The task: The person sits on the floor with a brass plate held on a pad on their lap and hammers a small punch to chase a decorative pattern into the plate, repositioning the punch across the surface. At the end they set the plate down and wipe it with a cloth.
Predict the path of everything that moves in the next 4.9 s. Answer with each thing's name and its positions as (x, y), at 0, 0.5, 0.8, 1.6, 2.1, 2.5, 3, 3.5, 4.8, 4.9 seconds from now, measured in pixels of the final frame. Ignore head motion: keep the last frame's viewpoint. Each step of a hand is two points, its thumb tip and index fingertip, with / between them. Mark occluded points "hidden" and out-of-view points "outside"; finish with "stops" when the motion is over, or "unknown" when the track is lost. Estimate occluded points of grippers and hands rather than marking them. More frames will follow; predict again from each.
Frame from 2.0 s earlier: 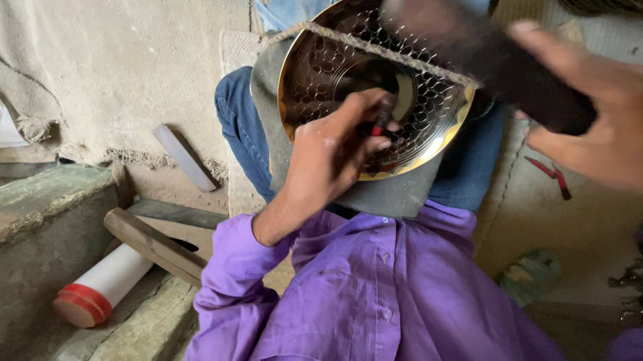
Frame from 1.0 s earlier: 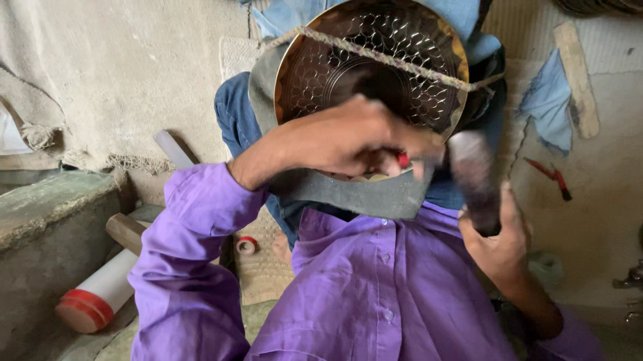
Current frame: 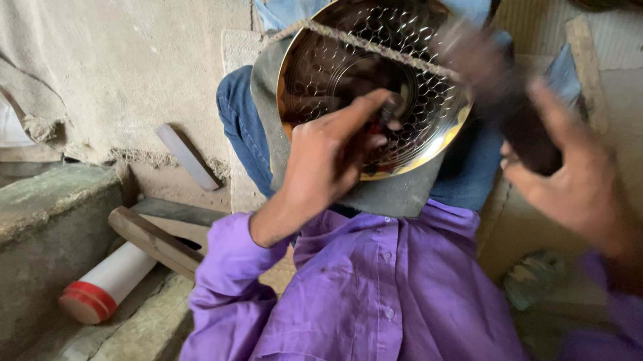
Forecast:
dark wooden mallet: (502, 98) (456, 96) (502, 125) (514, 128) (449, 78) (486, 74) (588, 119) (445, 85) (435, 63) (444, 88)
small metal punch with red tape: (384, 116) (354, 124) (395, 136) (398, 132) (339, 121) (359, 115) (391, 123) (342, 121) stops
left hand: (377, 136)/(389, 93) (364, 135)/(346, 105) (377, 143)/(415, 114) (368, 149)/(414, 106) (354, 135)/(336, 106) (363, 128)/(354, 100) (372, 138)/(403, 95) (349, 131)/(338, 98) (355, 129)/(335, 110) (357, 127)/(339, 100)
right hand: (507, 163)/(528, 84) (530, 131)/(477, 63) (505, 173)/(542, 115) (494, 182)/(542, 115) (529, 123)/(472, 66) (536, 133)/(513, 47) (524, 152)/(548, 151) (528, 115)/(474, 52) (544, 105)/(471, 54) (548, 118)/(475, 60)

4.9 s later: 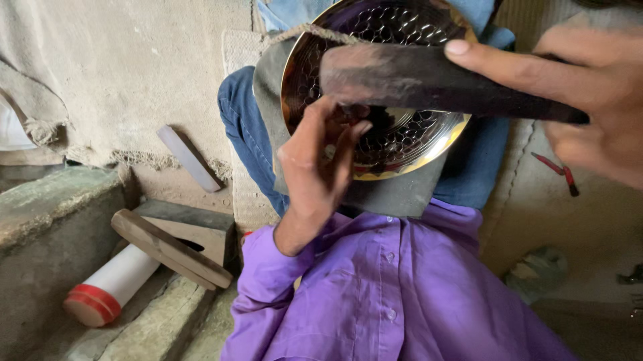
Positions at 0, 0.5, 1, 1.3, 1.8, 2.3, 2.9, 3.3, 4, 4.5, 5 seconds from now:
patterned brass plate: (379, 88) (379, 88) (379, 88) (379, 88) (379, 88) (379, 88) (379, 88) (379, 88) (379, 88) (387, 84) (412, 81)
dark wooden mallet: (447, 82) (499, 145) (568, 196) (539, 147) (567, 138) (575, 134) (539, 129) hidden hidden hidden hidden
small metal punch with red tape: (344, 115) (404, 133) (412, 137) (414, 139) (412, 139) (409, 138) (197, 34) (232, 30) (231, 30) (239, 33) (241, 31)
braided rope: (337, 37) (337, 37) (337, 37) (337, 37) (337, 37) (337, 37) (337, 37) (337, 37) (351, 7) outside outside
left hand: (360, 123)/(341, 96) (387, 147)/(419, 104) (387, 151)/(434, 115) (389, 159)/(434, 119) (371, 155)/(430, 118) (381, 155)/(428, 118) (202, 17)/outside (233, 39)/outside (235, 36)/outside (242, 49)/outside (245, 52)/(241, 2)
right hand: (553, 111)/(478, 53) (481, 191)/(527, 140) (506, 202)/(621, 184) (485, 198)/(517, 166) (486, 187)/(537, 158) (493, 184)/(524, 169) (501, 137)/(568, 102) (500, 68)/(551, 25) unknown

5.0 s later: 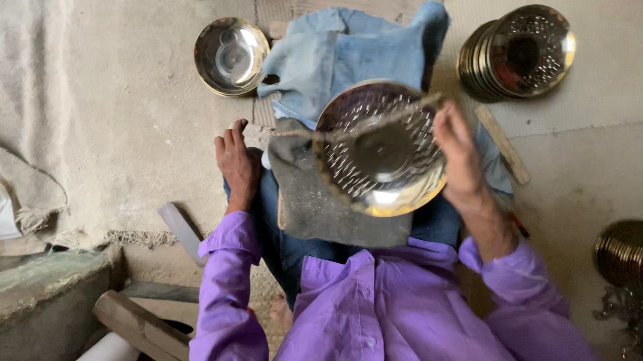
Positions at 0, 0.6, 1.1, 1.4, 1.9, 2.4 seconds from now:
patterned brass plate: (382, 148) (461, 92) (537, 74) (533, 63) (538, 56) (538, 56)
left hand: (244, 141)/(243, 106) (244, 134)/(244, 96) (250, 134)/(246, 89) (255, 132)/(253, 90) (224, 60)/(213, 90) (220, 70)/(213, 87)
right hand: (446, 117)/(437, 95) (519, 124)/(566, 59) (597, 41)/(591, 71) (520, 63)/(553, 55) (449, 104)/(511, 73) (418, 117)/(461, 82)

